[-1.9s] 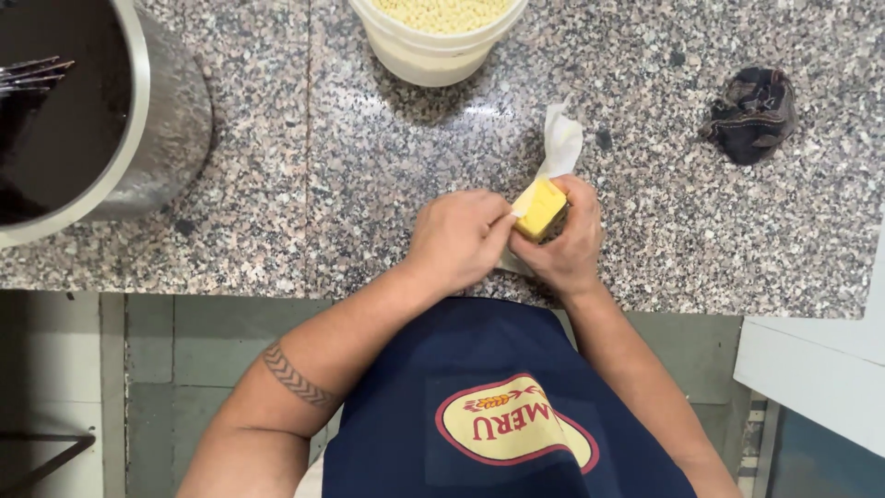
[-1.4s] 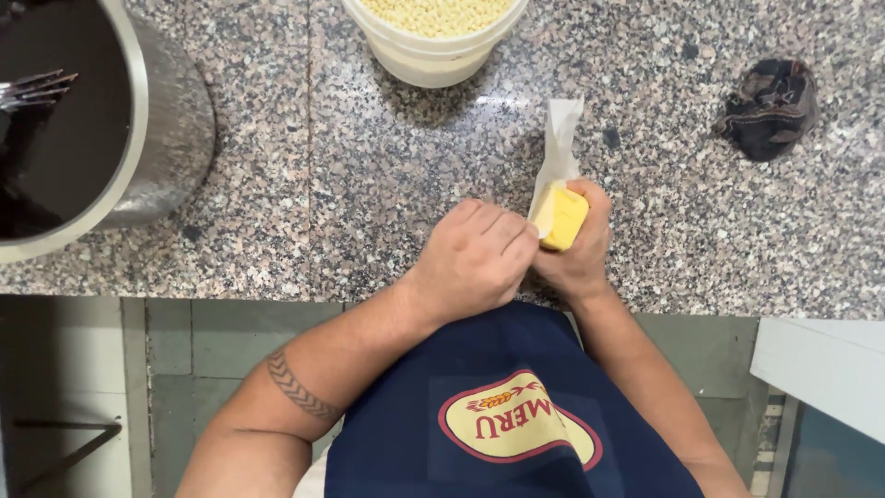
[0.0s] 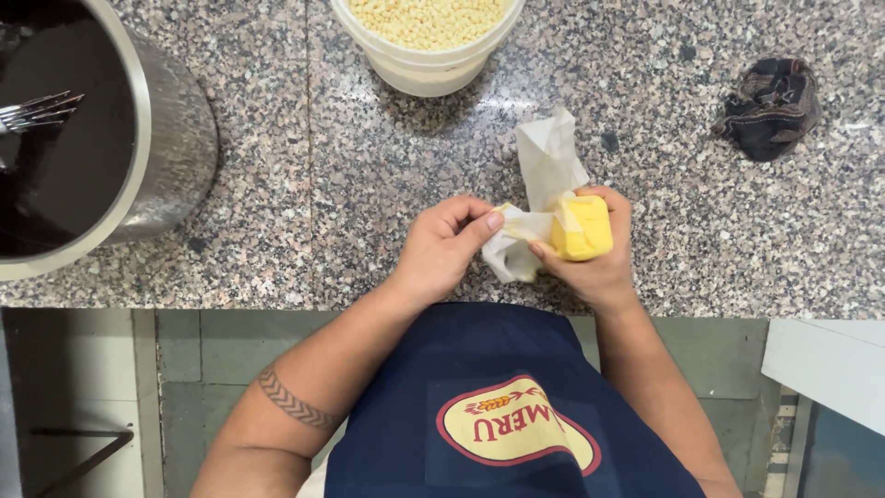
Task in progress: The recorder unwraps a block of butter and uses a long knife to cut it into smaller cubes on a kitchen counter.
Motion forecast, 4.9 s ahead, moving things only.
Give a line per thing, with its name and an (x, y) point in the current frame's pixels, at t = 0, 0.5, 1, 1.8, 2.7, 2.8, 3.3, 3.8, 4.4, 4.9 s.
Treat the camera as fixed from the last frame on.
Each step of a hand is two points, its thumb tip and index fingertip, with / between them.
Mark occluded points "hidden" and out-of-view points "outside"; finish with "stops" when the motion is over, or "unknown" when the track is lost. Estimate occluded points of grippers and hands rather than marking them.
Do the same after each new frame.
yellow butter block: (582, 228) (579, 243) (575, 248) (561, 258) (558, 264) (558, 264) (556, 262) (584, 242) (613, 190) (618, 186)
white paper butter wrapper: (539, 196) (518, 252) (513, 259) (520, 239) (508, 243) (508, 243) (502, 242) (526, 236) (566, 193) (571, 195)
left hand: (496, 220)/(498, 224) (513, 216)/(524, 133) (523, 243)/(534, 212) (534, 243)/(528, 228) (527, 251)/(521, 241) (525, 250)/(520, 239) (522, 252)/(515, 239) (501, 225)/(502, 217) (436, 196)/(434, 179) (548, 254)/(572, 236)
right hand: (533, 244)/(588, 193) (549, 272)/(566, 211) (548, 273)/(559, 217) (542, 253)/(552, 221) (533, 263)/(550, 227) (533, 263)/(549, 227) (531, 259)/(547, 226) (560, 251)/(573, 216) (603, 200)/(639, 168) (597, 205)/(639, 165)

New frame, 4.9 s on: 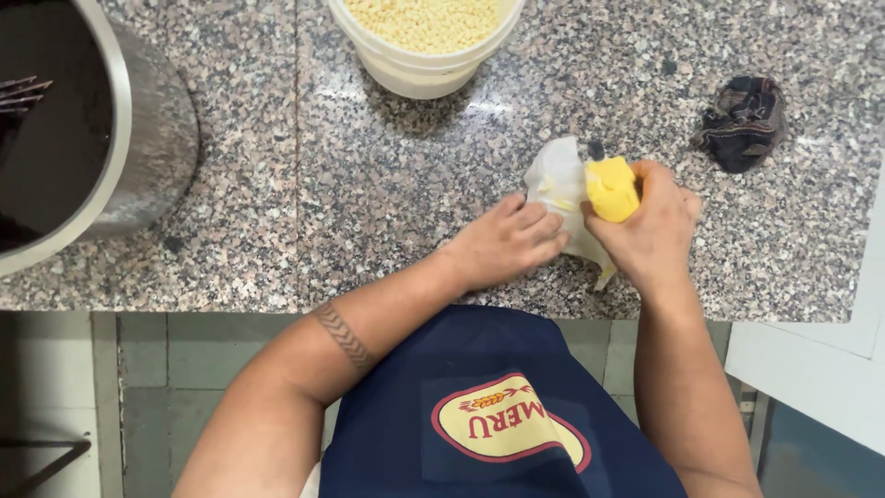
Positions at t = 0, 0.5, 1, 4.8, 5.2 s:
yellow butter block: (611, 190) (685, 159) (534, 227) hidden hidden
white paper butter wrapper: (566, 198) (608, 167) (535, 201) hidden hidden
left hand: (543, 256)/(567, 238) (561, 198)/(555, 180) (491, 265)/(494, 272) outside outside
right hand: (591, 208)/(632, 169) (631, 180)/(691, 141) (522, 237)/(557, 204) unknown

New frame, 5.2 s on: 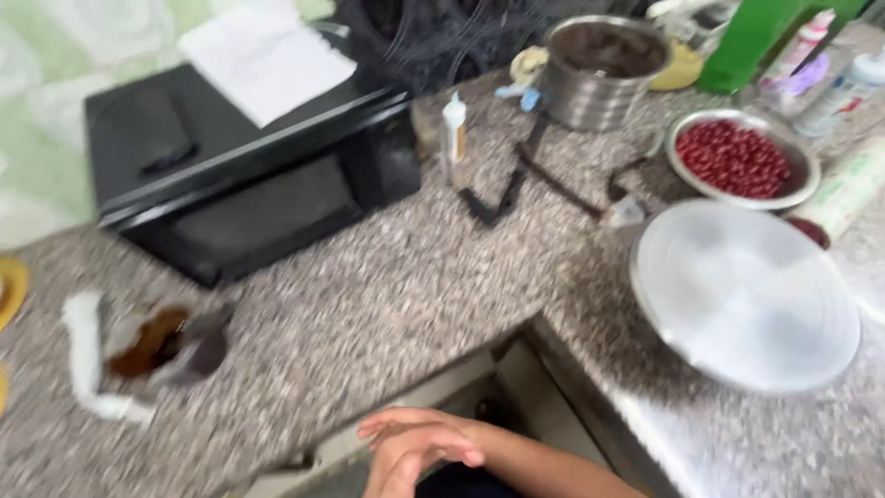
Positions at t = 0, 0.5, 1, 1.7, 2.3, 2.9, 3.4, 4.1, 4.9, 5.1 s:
long black-handled palette knife: (527, 156) (527, 156) (527, 156) (516, 161) (547, 280) (561, 413) outside outside outside outside
left hand: (422, 444)/(447, 421) (435, 275)/(431, 241) (462, 269)/(469, 246) (430, 251)/(428, 233) (428, 256)/(425, 236) (440, 400)/(440, 360) outside outside outside outside
right hand: (410, 446)/(373, 439) (449, 260)/(416, 258) (480, 248)/(451, 247) (489, 195)/(494, 177) (551, 321)/(551, 309) outside outside outside unknown

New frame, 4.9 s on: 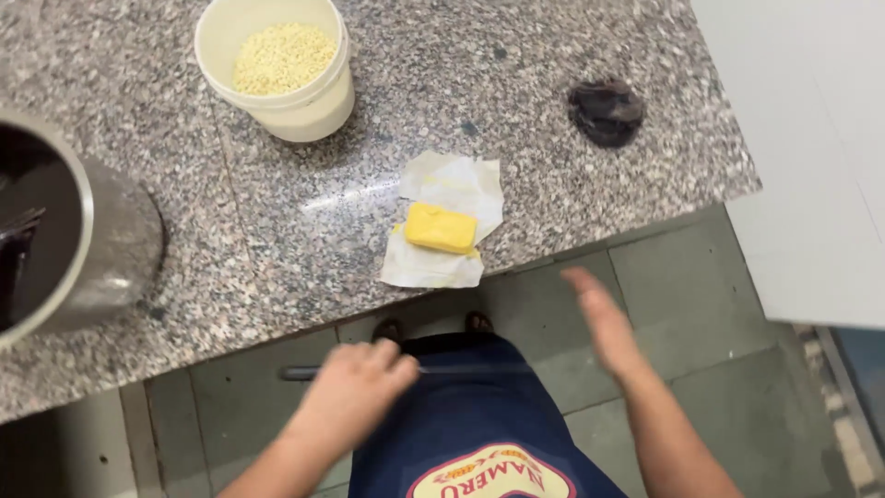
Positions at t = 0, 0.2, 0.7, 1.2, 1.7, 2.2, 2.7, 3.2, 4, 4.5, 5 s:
long black-handled palette knife: (422, 369) (474, 400) (342, 439) (361, 336) (416, 315) (438, 302) (429, 305) (363, 311) (370, 260) (362, 261) (358, 263)
left hand: (388, 382)/(401, 364) (452, 406)/(454, 395) (279, 459)/(269, 449) (329, 421)/(318, 403) (369, 400)/(349, 376) (377, 390)/(359, 364) (376, 391)/(359, 366) (381, 384)/(370, 361) (395, 348)/(376, 313) stops
right hand: (593, 302)/(580, 286) (493, 382)/(469, 374) (479, 389)/(452, 375) (510, 317)/(514, 294) (490, 225)/(467, 227) (587, 172)/(517, 208) (584, 159)/(542, 175) (467, 329)/(448, 325) (433, 159)/(422, 127) (422, 157)/(410, 134) (417, 151)/(408, 136)

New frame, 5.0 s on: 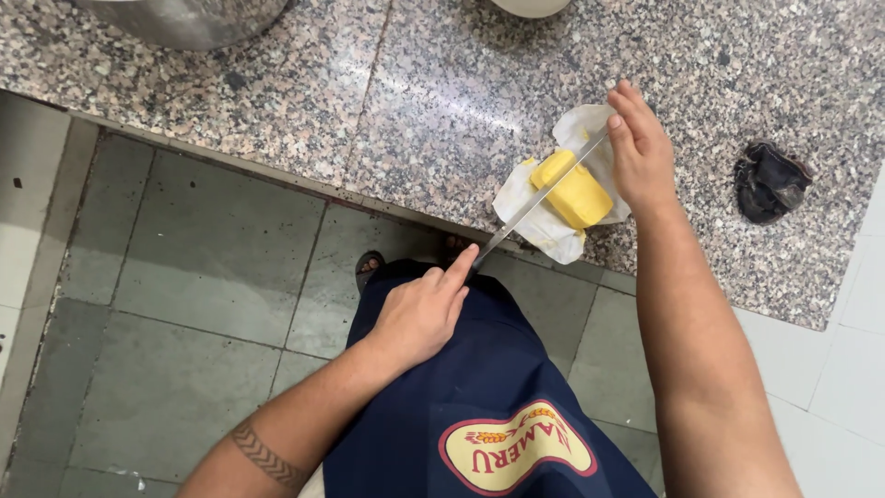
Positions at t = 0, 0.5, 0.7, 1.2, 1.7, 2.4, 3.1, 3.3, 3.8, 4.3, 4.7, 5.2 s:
long black-handled palette knife: (528, 209) (526, 206) (523, 205) (520, 209) (516, 208) (521, 212) (553, 196) (586, 217) (626, 254) (587, 274) (629, 217) (617, 226)
small yellow butter slice: hidden hidden hidden hidden hidden hidden (596, 155) (651, 186) (684, 238) (682, 237) (687, 212) (667, 215)
left hand: (464, 295)/(471, 246) (460, 295)/(463, 246) (458, 294)/(461, 246) (458, 293)/(457, 247) (457, 285)/(439, 278) (460, 286)/(448, 272) (471, 296)/(463, 272) (486, 303)/(476, 280) (525, 328)/(512, 299) (531, 325)/(506, 313) (511, 310)/(500, 282) (522, 317)/(504, 294)
right hand: (612, 117)/(611, 93) (596, 83)/(592, 71) (590, 88)/(587, 71) (587, 93)/(586, 67) (590, 95)/(599, 58) (555, 219)/(591, 173) (629, 202)/(653, 150) (762, 200)/(678, 147) (786, 190)/(734, 207) (783, 190)/(728, 214) (721, 222)/(689, 168) (659, 221)/(658, 171)

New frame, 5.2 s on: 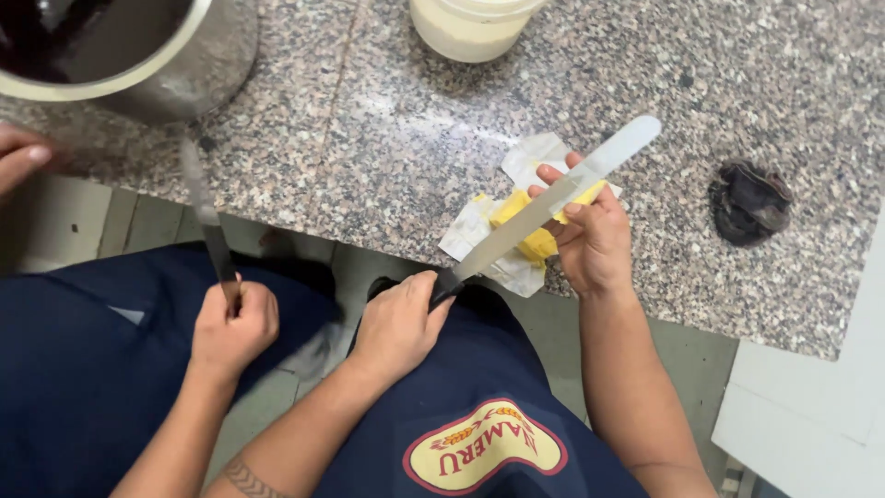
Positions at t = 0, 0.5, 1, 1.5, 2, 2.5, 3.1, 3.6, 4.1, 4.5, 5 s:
long black-handled palette knife: (535, 213) (511, 194) (540, 209) (576, 149) (599, 163) (569, 152) (622, 158) (646, 170) (656, 179) (668, 219) (664, 217)
small yellow butter slice: (584, 201) (579, 203) (577, 210) (566, 255) (552, 280) (541, 251) (541, 267) (529, 260) (521, 257) (516, 256) (510, 250)
left hand: (449, 303)/(433, 282) (451, 311)/(441, 292) (457, 326)/(447, 309) (549, 273)/(537, 263) (546, 281)/(545, 281) (527, 281)/(518, 277) (529, 290)/(506, 280) (518, 292)/(507, 273) (517, 295)/(503, 279) (516, 304)/(506, 283) (520, 307)/(512, 285)
right hand: (571, 206)/(576, 160) (594, 223)/(576, 166) (607, 222)/(571, 178) (561, 269)/(566, 218) (565, 290)/(535, 244) (536, 269)/(534, 238) (531, 278)/(532, 252) (524, 270)/(524, 256) (520, 271)/(517, 253) (518, 269)/(512, 254) (519, 256)/(519, 239)

